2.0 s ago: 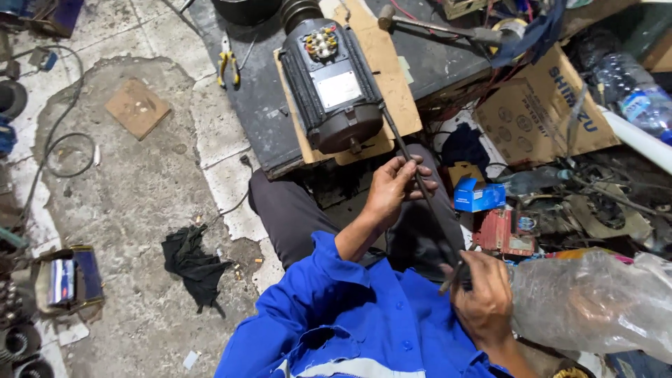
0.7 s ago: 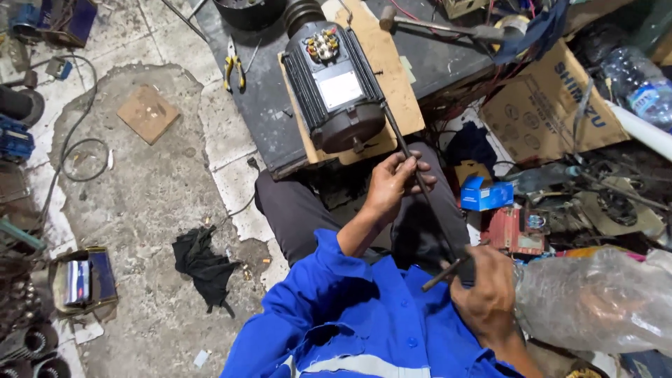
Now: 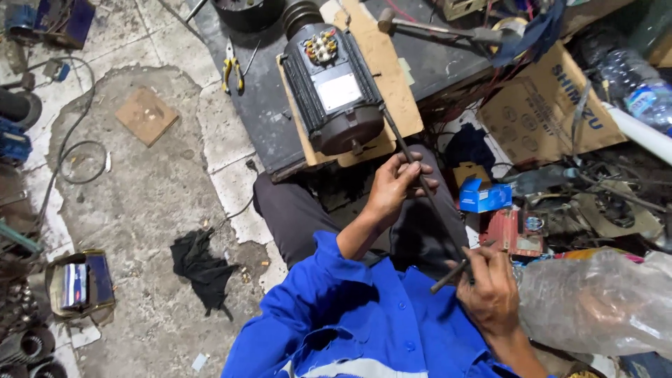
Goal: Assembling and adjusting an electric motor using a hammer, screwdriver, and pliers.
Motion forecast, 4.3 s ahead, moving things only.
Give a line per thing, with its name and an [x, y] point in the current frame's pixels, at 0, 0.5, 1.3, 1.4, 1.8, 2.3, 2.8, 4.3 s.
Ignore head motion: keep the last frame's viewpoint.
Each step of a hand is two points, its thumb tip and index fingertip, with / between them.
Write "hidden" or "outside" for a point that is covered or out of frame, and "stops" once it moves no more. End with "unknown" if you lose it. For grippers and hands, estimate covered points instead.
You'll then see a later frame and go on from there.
T-handle socket wrench: [432, 200] [431, 199] [433, 196] [431, 195] [427, 197] [427, 196] [445, 204] [395, 49]
small dark bolt: [377, 75] [377, 75] [377, 75] [377, 75] [377, 75] [377, 75] [377, 75] [365, 54]
left hand: [418, 163]/[421, 158] [417, 160]/[420, 160] [416, 157]/[420, 158] [412, 156]/[418, 157] [411, 154]/[417, 155] [408, 150]/[418, 147] [431, 159]/[441, 157] [328, 131]/[323, 123]
right hand: [451, 265]/[466, 248] [461, 268]/[485, 250] [452, 260]/[472, 250] [458, 261]/[463, 252] [474, 263]/[488, 255] [451, 266]/[448, 260] [460, 256]/[465, 260] [380, 71]/[380, 69]

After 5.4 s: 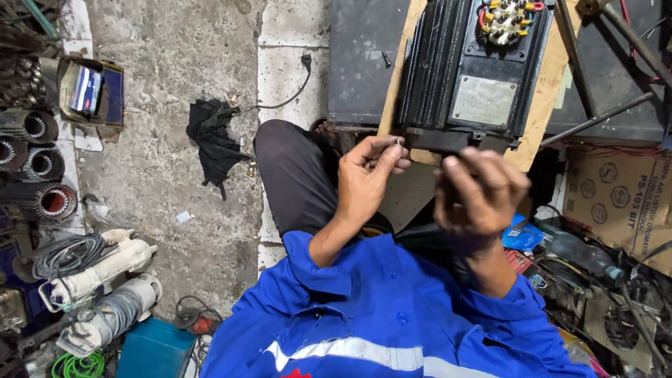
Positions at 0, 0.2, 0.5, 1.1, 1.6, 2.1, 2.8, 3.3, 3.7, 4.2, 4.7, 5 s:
small dark bolt: [399, 144] [407, 138] [419, 138] [418, 139] [423, 140] [425, 144] [427, 145] stops
left hand: [398, 148]/[400, 141] [404, 147]/[399, 139] [412, 144]/[406, 138] [397, 136]/[402, 137] [414, 144]/[404, 135] [421, 142]/[408, 138] [422, 140]/[409, 142] [420, 143]/[409, 143] stops
right hand: [438, 171]/[446, 160] [453, 157]/[471, 139] [453, 158]/[473, 138] stops

